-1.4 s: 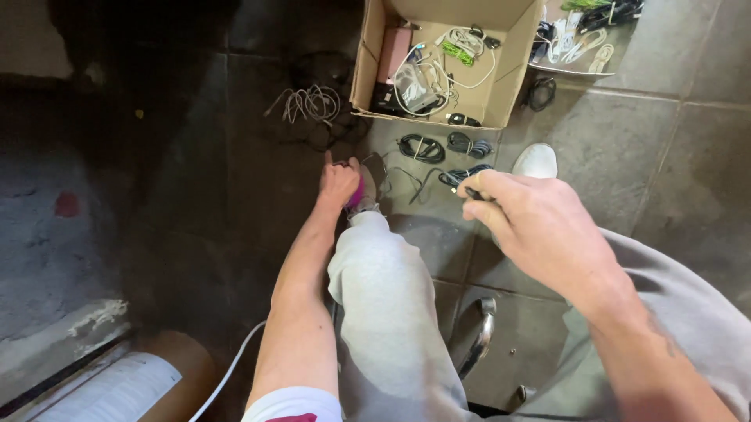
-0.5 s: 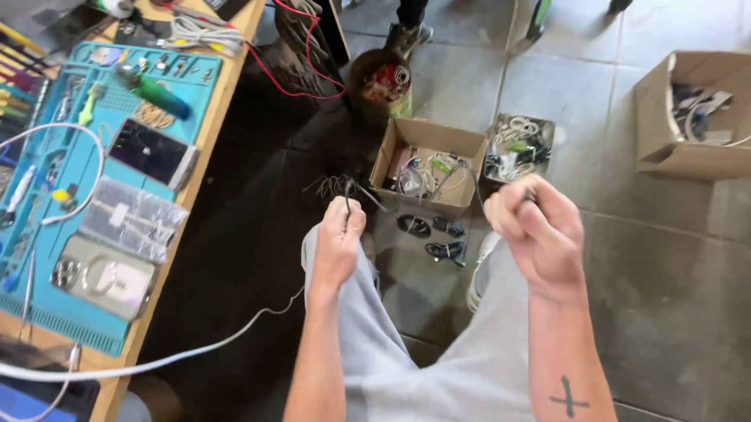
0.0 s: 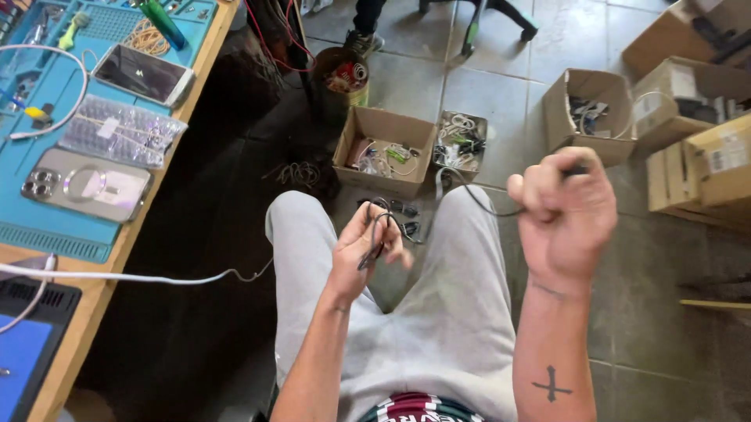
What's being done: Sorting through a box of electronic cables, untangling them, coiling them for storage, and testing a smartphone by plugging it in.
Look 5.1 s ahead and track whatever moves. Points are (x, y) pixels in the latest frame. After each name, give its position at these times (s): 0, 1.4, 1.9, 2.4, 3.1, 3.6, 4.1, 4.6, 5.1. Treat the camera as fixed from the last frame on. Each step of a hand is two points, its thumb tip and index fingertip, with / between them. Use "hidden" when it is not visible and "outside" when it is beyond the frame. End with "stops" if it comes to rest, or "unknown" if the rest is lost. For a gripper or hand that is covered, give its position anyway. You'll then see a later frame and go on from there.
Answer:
black USB cable: (381, 231) (398, 296) (396, 288) (398, 276) (403, 262) (367, 246) (369, 254) (395, 280) (405, 277)
tan rubber band: hidden hidden hidden hidden (466, 214) (446, 259) (448, 258) (450, 257) (433, 253)
left hand: (380, 225)/(381, 232) (408, 295)/(395, 262) (379, 229)/(383, 248) (404, 325)/(400, 279) (414, 280)/(412, 282) (372, 232)/(384, 227) (389, 239)/(392, 250) (428, 319)/(410, 290) (411, 289)/(403, 255)
right hand: (575, 183)/(563, 171) (392, 309)/(374, 337) (409, 280)/(388, 344) (452, 263)/(461, 305) (450, 217)/(446, 238) (412, 270)/(407, 245) (390, 301)/(388, 294) (412, 276)/(417, 269) (405, 282)/(397, 264)

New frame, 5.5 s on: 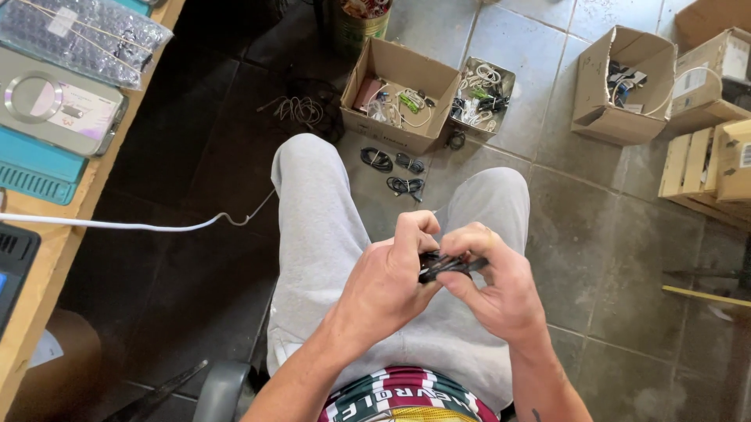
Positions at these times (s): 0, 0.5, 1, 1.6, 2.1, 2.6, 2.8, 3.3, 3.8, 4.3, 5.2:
black USB cable: (444, 265) (442, 279) (444, 283) (446, 286) (409, 246) (443, 273) (452, 242) (430, 255) (441, 308) (441, 271) (417, 195)
tan rubber band: (475, 240) (486, 245) (499, 250) (496, 252) (489, 267) (486, 285) (430, 308) (471, 277) (441, 300) (437, 273) (424, 194)
left hand: (446, 276)/(431, 233) (461, 297)/(432, 262) (456, 291)/(434, 264) (453, 286)/(421, 270) (437, 261)/(454, 268) (445, 291)/(436, 304) (436, 281)/(421, 281) (421, 238)/(417, 237) (438, 314)/(422, 301) (436, 286)/(437, 299) (423, 199)/(430, 196)
right hand: (442, 271)/(446, 253) (462, 279)/(472, 277) (464, 294)/(476, 289) (454, 299)/(469, 292) (461, 286)/(454, 225) (447, 320)/(431, 253) (400, 340)/(405, 328) (477, 291)/(443, 232) (443, 257)/(445, 264) (457, 265)/(450, 239) (445, 207)/(451, 177)

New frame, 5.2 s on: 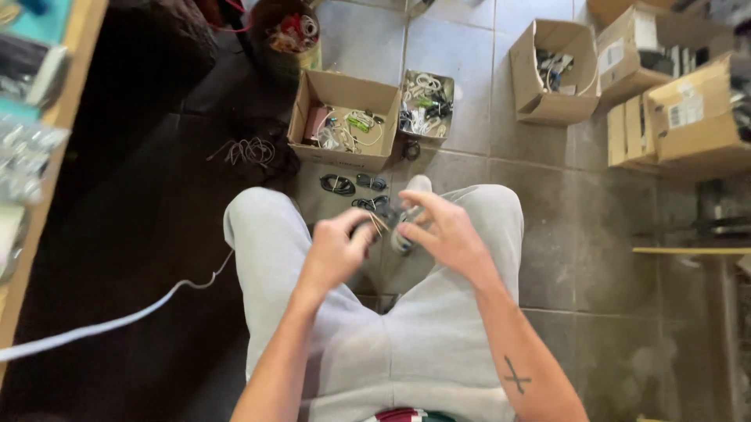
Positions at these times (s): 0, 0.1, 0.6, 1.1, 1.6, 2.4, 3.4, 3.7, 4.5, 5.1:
black USB cable: (368, 225) (356, 194) hidden hidden hidden hidden hidden hidden hidden hidden
white USB cable: (344, 130) (344, 130) (344, 130) (344, 130) (344, 130) (353, 100) (345, 63) (361, 64) (346, 51) (354, 55)
tan rubber band: (375, 223) (364, 184) hidden hidden hidden hidden hidden hidden hidden hidden
left hand: (375, 228)/(382, 224) (366, 190)/(372, 189) (411, 188)/(408, 198) (406, 211)/(407, 216) (336, 137)/(337, 137) (354, 88)/(363, 88) (311, 48)/(315, 68) (313, 40)/(324, 60) (290, 38)/(304, 61) (304, 45)/(314, 57)
right hand: (399, 231)/(399, 200) (394, 206)/(394, 185) (321, 153)/(321, 157) (324, 157)/(320, 160) (320, 175)/(316, 172) (376, 97)/(370, 65) (382, 98)/(383, 103) (385, 114)/(382, 112) (381, 114)/(368, 122) (385, 98)/(366, 102)

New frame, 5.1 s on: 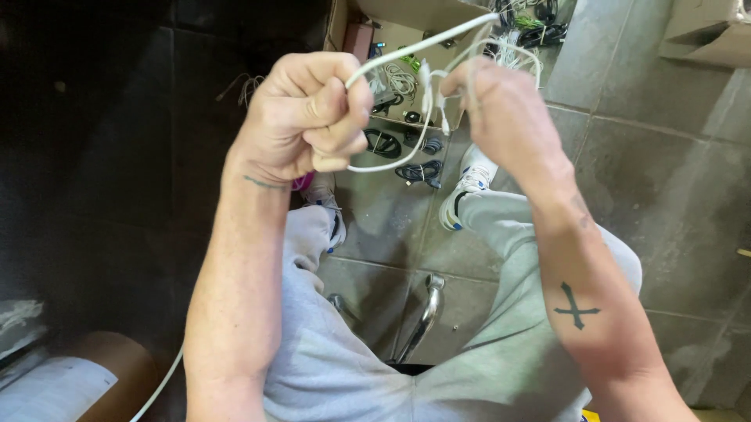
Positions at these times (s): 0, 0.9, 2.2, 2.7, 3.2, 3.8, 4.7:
white USB cable: (440, 41) (501, 86) (490, 61) (454, 50) (449, 89) (427, 81) (354, 48)
left hand: (343, 94)/(364, 114) (410, 151)/(416, 181) (402, 97)/(396, 123) (284, 49)/(276, 44) (394, 76)/(405, 94) (407, 90)/(407, 106) (200, 43)/(211, 50)
right hand: (476, 94)/(442, 97) (463, 90)/(439, 74) outside (614, 3)/outside (435, 119)/(457, 94) (421, 121)/(431, 50) (570, 73)/(564, 57)

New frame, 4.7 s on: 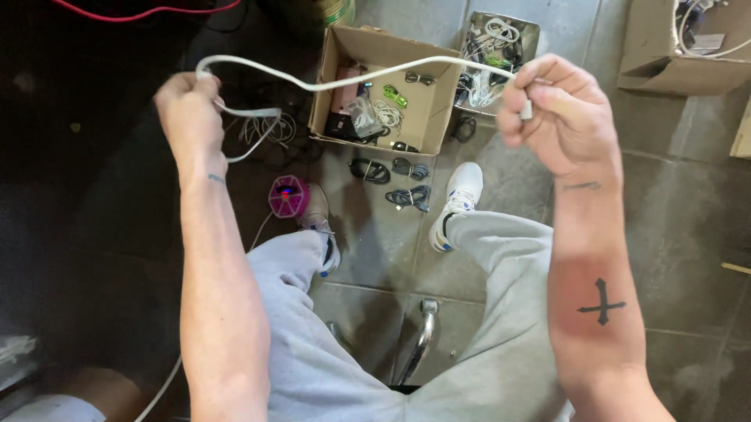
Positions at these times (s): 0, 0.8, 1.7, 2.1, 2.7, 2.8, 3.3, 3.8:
white USB cable: (346, 81) (456, 75) (446, 77) (449, 82) (456, 103) (451, 108) (452, 105) (444, 100)
left hand: (215, 81)/(224, 86) (411, 131)/(416, 131) (392, 132)/(400, 119) (400, 128)/(405, 115) (393, 111)/(398, 113) (391, 111)/(395, 112) (395, 126)/(401, 117) (374, 91)/(375, 94)
right hand: (526, 95)/(518, 82) (421, 145)/(409, 135) (398, 123)/(405, 126) (393, 117)/(397, 124) (374, 124)/(397, 114) (370, 135)/(386, 105) (385, 132)/(365, 116) (370, 128)/(369, 153)

